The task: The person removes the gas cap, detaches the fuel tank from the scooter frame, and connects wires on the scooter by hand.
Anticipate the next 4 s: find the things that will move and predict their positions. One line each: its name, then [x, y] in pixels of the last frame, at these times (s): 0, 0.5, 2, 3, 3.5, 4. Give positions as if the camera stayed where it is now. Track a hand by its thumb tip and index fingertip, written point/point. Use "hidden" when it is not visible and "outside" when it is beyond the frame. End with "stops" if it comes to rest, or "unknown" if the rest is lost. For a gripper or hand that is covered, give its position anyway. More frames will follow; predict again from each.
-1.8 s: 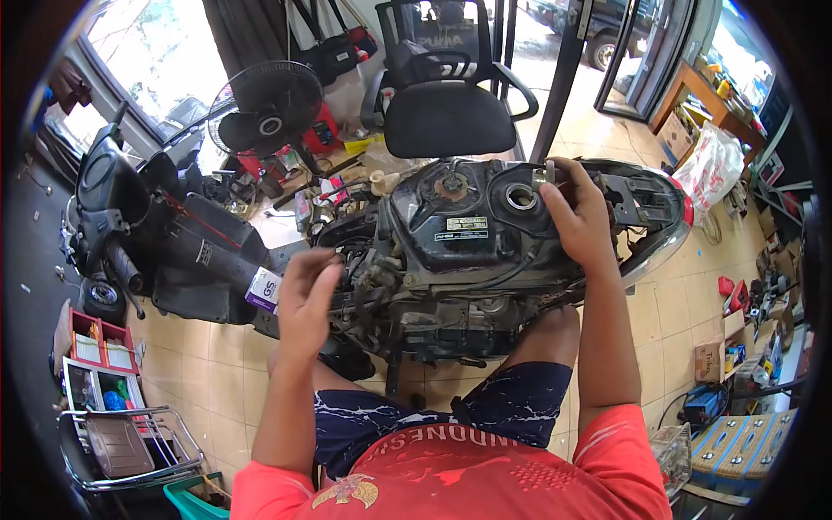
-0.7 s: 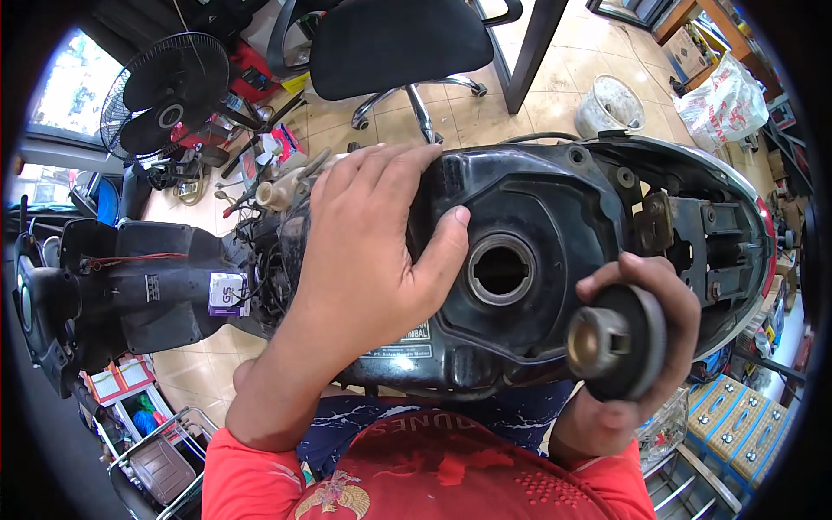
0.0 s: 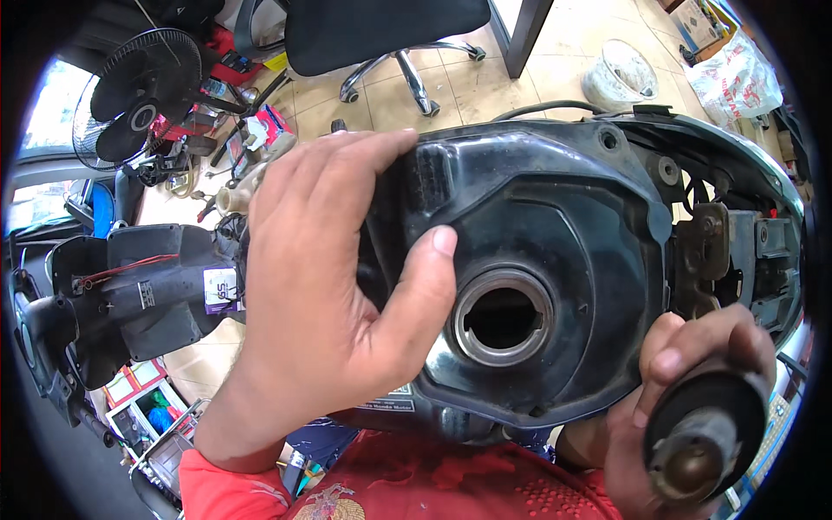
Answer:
round black and metal gas cap: [702, 435] [734, 423] hidden [613, 270] [597, 276] [565, 276]
left hand: [405, 235]/[410, 138] [453, 256]/[414, 143] [496, 192]/[422, 138] [461, 173]/[397, 126] [199, 299]/[212, 289] [243, 264]/[248, 258]
right hand: [596, 444]/[736, 301] [658, 356]/[703, 341] unknown

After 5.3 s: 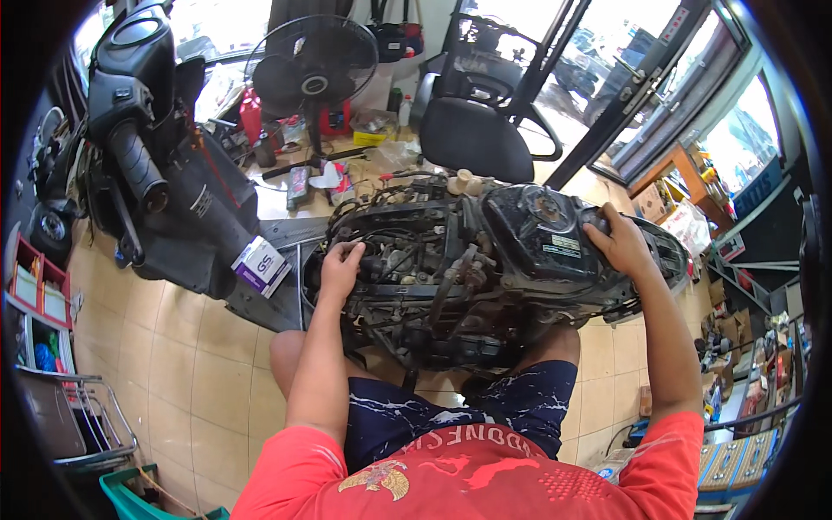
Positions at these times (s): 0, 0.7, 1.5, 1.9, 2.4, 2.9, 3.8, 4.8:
left hand: [361, 244]/[360, 247] [374, 244]/[369, 247] [380, 247]/[373, 247] [384, 250]/[375, 249] [386, 254]/[375, 252] [387, 258]/[374, 256] [388, 267]/[363, 253] [379, 310]/[355, 297]
right hand: [586, 229]/[601, 216] [593, 222]/[611, 215] [594, 218]/[619, 208] [597, 227]/[603, 211] [595, 220]/[613, 214] [593, 229]/[604, 220] [584, 221]/[600, 213] [583, 217]/[600, 211]

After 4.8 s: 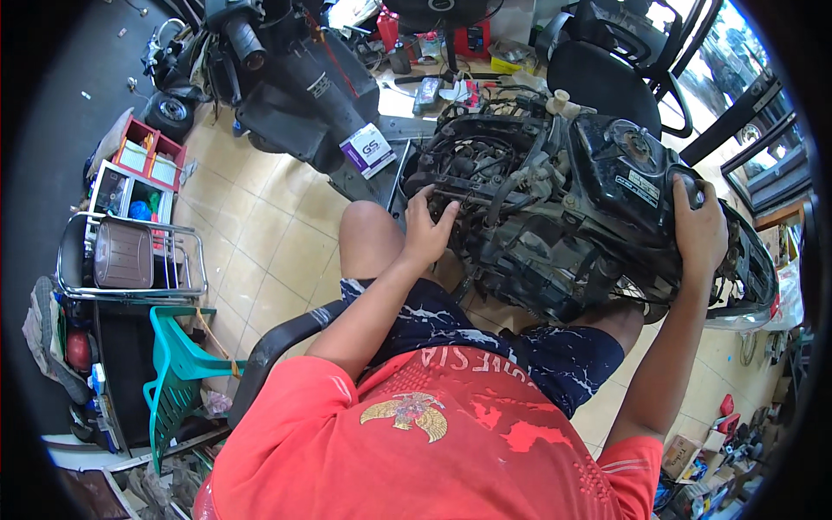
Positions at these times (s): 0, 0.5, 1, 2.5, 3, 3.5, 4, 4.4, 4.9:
left hand: [453, 205]/[436, 189] [460, 219]/[424, 211] [453, 214]/[418, 201] [440, 207]/[427, 201] [441, 208]/[428, 203] [442, 206]/[430, 202] [438, 203]/[431, 199] [420, 195]/[430, 193] [429, 197]/[431, 192]

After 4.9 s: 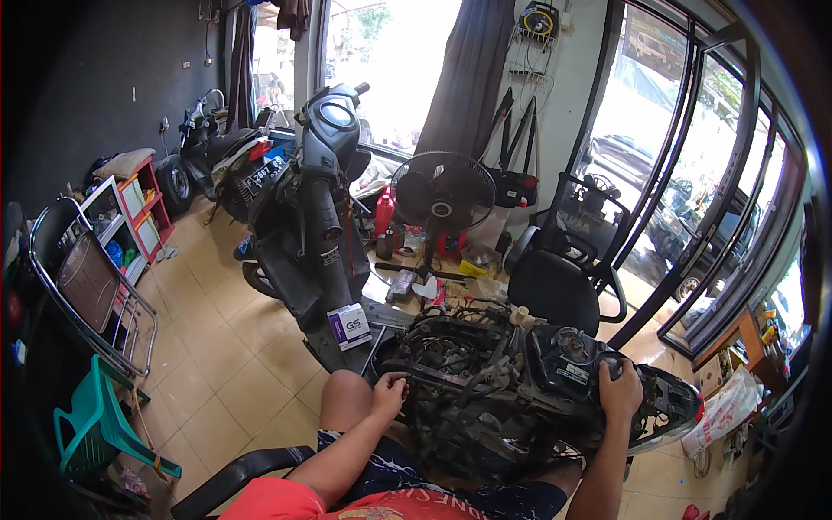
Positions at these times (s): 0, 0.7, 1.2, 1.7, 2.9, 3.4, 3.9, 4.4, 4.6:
left hand: [403, 378]/[405, 374] [403, 379]/[406, 377] [406, 381]/[408, 378] [410, 384]/[411, 382] [420, 389]/[420, 387] [423, 391]/[423, 389] stops

